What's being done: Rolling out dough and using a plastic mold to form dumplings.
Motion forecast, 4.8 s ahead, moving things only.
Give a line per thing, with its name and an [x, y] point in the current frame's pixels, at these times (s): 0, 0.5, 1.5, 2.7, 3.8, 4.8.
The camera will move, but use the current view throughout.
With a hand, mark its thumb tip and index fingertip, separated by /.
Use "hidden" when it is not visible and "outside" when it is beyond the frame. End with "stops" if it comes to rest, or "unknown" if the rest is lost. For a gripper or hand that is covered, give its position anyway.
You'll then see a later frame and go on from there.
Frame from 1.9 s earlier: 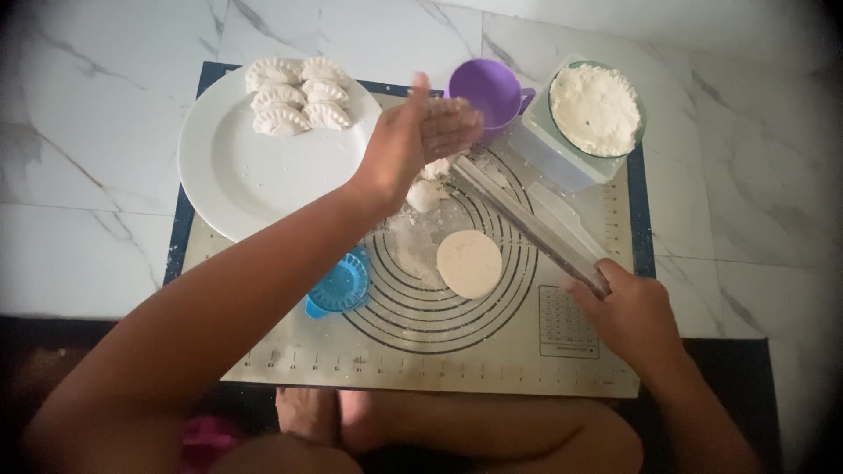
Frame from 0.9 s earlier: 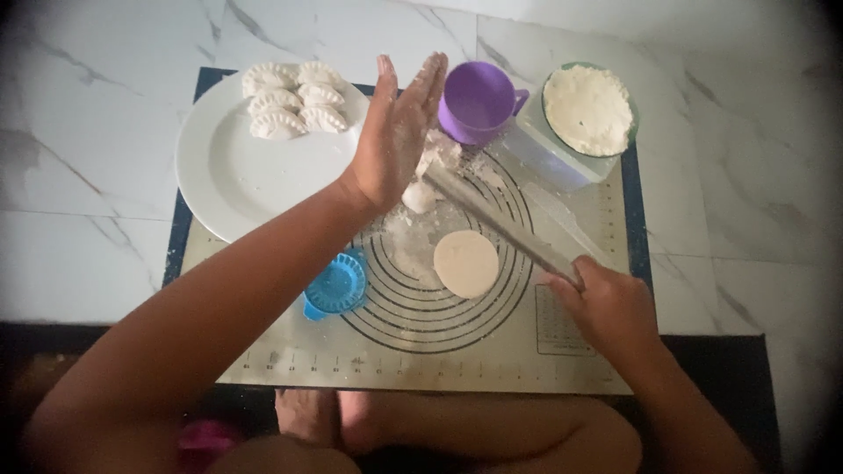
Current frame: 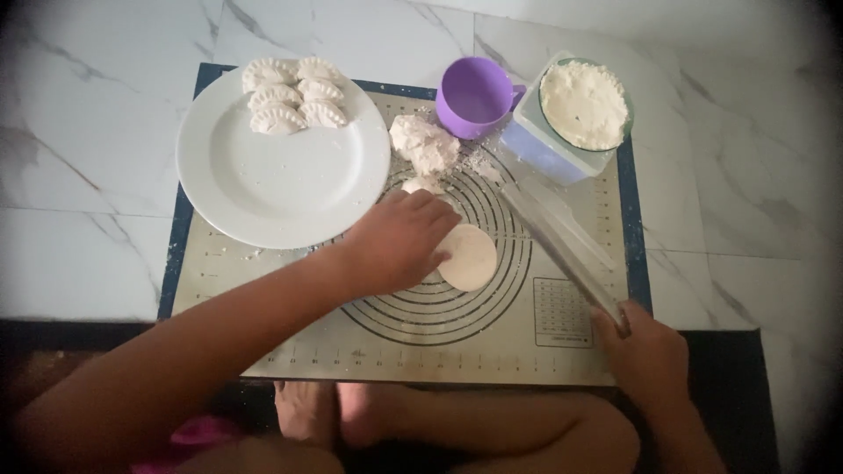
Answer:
metal rolling pin: [564, 257] [514, 251] [498, 230] [519, 269] [555, 230] [524, 213]
left hand: [443, 255]/[455, 215] [441, 241]/[452, 204] [477, 250]/[482, 192] [456, 324]/[479, 260] [322, 290]/[316, 270] [519, 207]/[527, 198]
right hand: [599, 315]/[616, 329] [564, 293]/[589, 288] [542, 248]/[564, 231] [541, 294]/[542, 252] [604, 288]/[605, 270] [577, 259]/[576, 255]

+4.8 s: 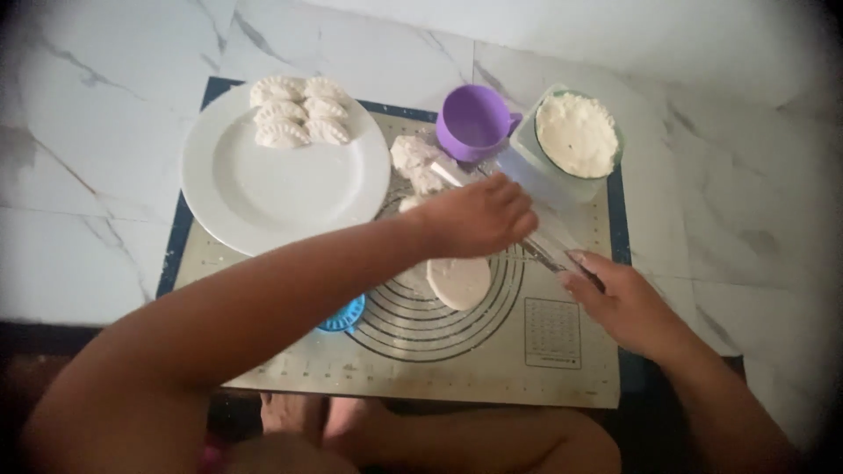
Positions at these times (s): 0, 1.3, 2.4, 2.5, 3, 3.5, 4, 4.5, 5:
metal rolling pin: [516, 226] [548, 247] stops
left hand: [512, 221]/[519, 211] [451, 170]/[464, 142] [384, 120]/[415, 117] [378, 111]/[404, 93] [401, 133]/[411, 111] [325, 300]/[298, 283] [319, 305]/[318, 279] [325, 303]/[325, 276] [327, 303]/[328, 280]
right hand: [568, 271]/[568, 267] [576, 296]/[592, 270] [576, 290]/[588, 266] [574, 290]/[591, 268] [451, 301]/[476, 244] [425, 287]/[441, 246] [435, 269]/[459, 262] [437, 278]/[442, 247] [424, 283]/[433, 254]

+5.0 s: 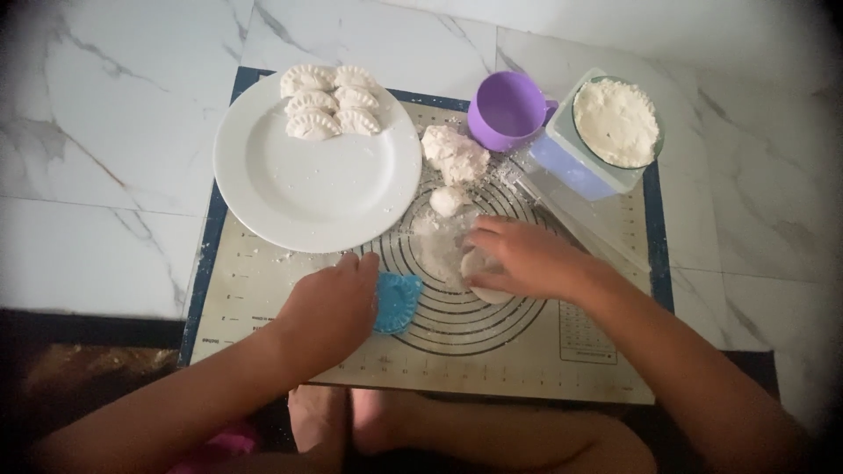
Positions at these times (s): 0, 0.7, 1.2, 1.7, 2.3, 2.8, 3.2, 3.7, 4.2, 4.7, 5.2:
round dough wrapper: [489, 273] [494, 280] [543, 242] [526, 193] [522, 201] [523, 192] [543, 184] [540, 218] [521, 224] [528, 220] [498, 227]
blue plastic dumpling mold: [390, 302] [393, 305] [400, 308] [443, 224] [448, 221] [426, 227] [446, 214] [462, 221] [457, 228] [465, 212] [470, 224]
left hand: [364, 296]/[364, 273] [367, 293]/[367, 272] [374, 294]/[374, 275] [438, 230]/[428, 211] [447, 201]/[438, 193] [425, 195]/[423, 208] [415, 182]/[425, 189] [436, 211]/[433, 201] [434, 206]/[443, 195] [441, 214]/[438, 198] [455, 232]/[452, 214]
right hand: [463, 278]/[469, 248] [508, 298]/[490, 275] [545, 241]/[537, 215] [545, 178]/[537, 163] [539, 196]/[538, 170] [553, 183]/[541, 158] [566, 175]/[566, 157] [563, 208]/[563, 188] [528, 215]/[531, 197] [543, 207]/[543, 187] [496, 218]/[503, 201]

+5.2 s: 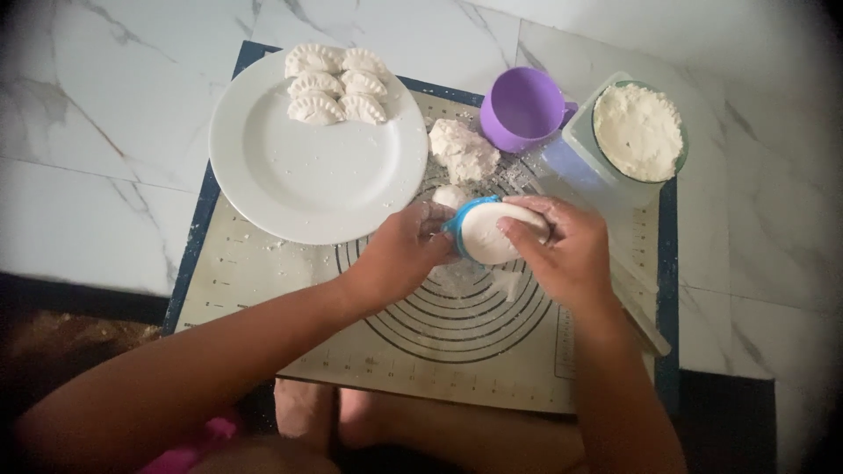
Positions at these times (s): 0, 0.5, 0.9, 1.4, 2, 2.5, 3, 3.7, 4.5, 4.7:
round dough wrapper: [501, 233] [496, 236] [493, 222] [497, 228] [488, 217] [480, 215] [481, 213] [474, 219] [467, 214] [471, 233]
blue plastic dumpling mold: [472, 226] [462, 226] [455, 221] [457, 223] [461, 218] [460, 222] [465, 219] [468, 218] [461, 215] [466, 233]
left hand: [454, 237]/[453, 216] [460, 238]/[458, 218] [460, 230]/[454, 213] [458, 234]/[458, 214] [451, 228]/[456, 205] [454, 230]/[454, 216] [469, 231]/[464, 210] [476, 237]/[470, 192] [461, 214]/[462, 208] [470, 232]/[466, 225]
right hand: [499, 224]/[508, 207] [496, 217]/[511, 198] [495, 219]/[515, 168] [489, 226]/[508, 172] [487, 225]/[486, 204] [501, 230]/[476, 212] [478, 244]/[477, 221] [517, 225]/[518, 205] [469, 279]/[503, 174] [441, 291]/[468, 190]

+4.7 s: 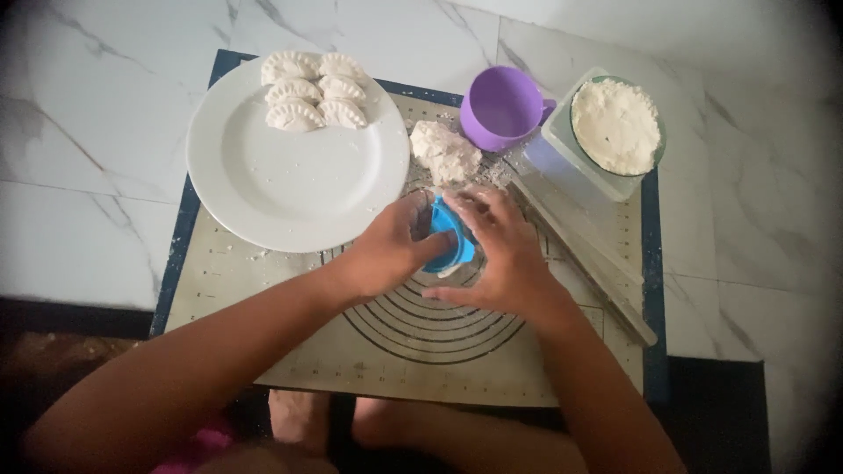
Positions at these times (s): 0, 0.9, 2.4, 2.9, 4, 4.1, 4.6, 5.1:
round dough wrapper: [452, 237] [449, 222] [409, 176] [403, 179] [421, 187] [420, 188] [426, 191] [416, 194]
blue plastic dumpling mold: [447, 237] [445, 222] [405, 179] [399, 182] [417, 190] [416, 191] [422, 193] [413, 197]
small scrap of dough: hidden hidden [443, 261] [425, 263] [471, 274] [470, 272] [473, 253] [461, 251]
left hand: [450, 236]/[447, 229] [453, 213]/[443, 205] [413, 161]/[394, 149] [408, 164]/[394, 151] [426, 179]/[407, 163] [428, 176]/[407, 161] [433, 183]/[415, 165] [427, 180]/[399, 163]
right hand: [424, 296]/[447, 194] [436, 254]/[459, 201] [447, 271]/[446, 252] [413, 277]/[422, 246] [446, 282]/[491, 239] [446, 280]/[488, 242] [465, 250]/[491, 248] [441, 266]/[451, 223]

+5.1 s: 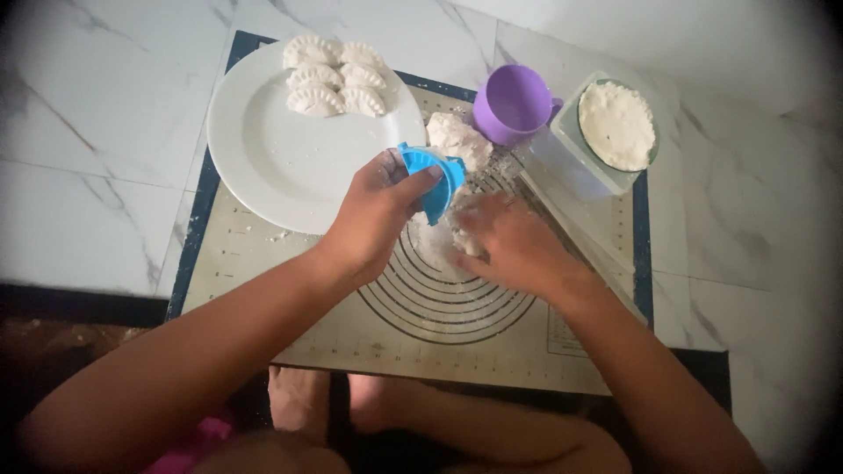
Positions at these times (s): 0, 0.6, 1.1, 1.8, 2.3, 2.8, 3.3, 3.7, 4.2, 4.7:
round dough wrapper: [437, 178] [441, 190] [453, 219] stops
blue plastic dumpling mold: [433, 180] [437, 193] [449, 224] stops
small scrap of dough: [466, 240] hidden hidden [517, 286] [473, 262] [514, 277] [492, 267] [493, 257] [534, 259] [501, 275]
left hand: [455, 162]/[417, 149] [452, 183]/[443, 172] [458, 226]/[448, 211] [453, 226]/[444, 214] [451, 222]/[440, 206] [456, 222]/[441, 202] [454, 228]/[439, 205] [450, 228]/[440, 210] stops
right hand: [448, 253]/[457, 213] [481, 281]/[480, 262] [492, 283]/[494, 271] [493, 303]/[537, 251] [458, 269]/[469, 229] [497, 305]/[520, 242] [478, 262]/[494, 247] [489, 247]/[498, 247] [525, 259]/[529, 245] [495, 268]/[509, 267]

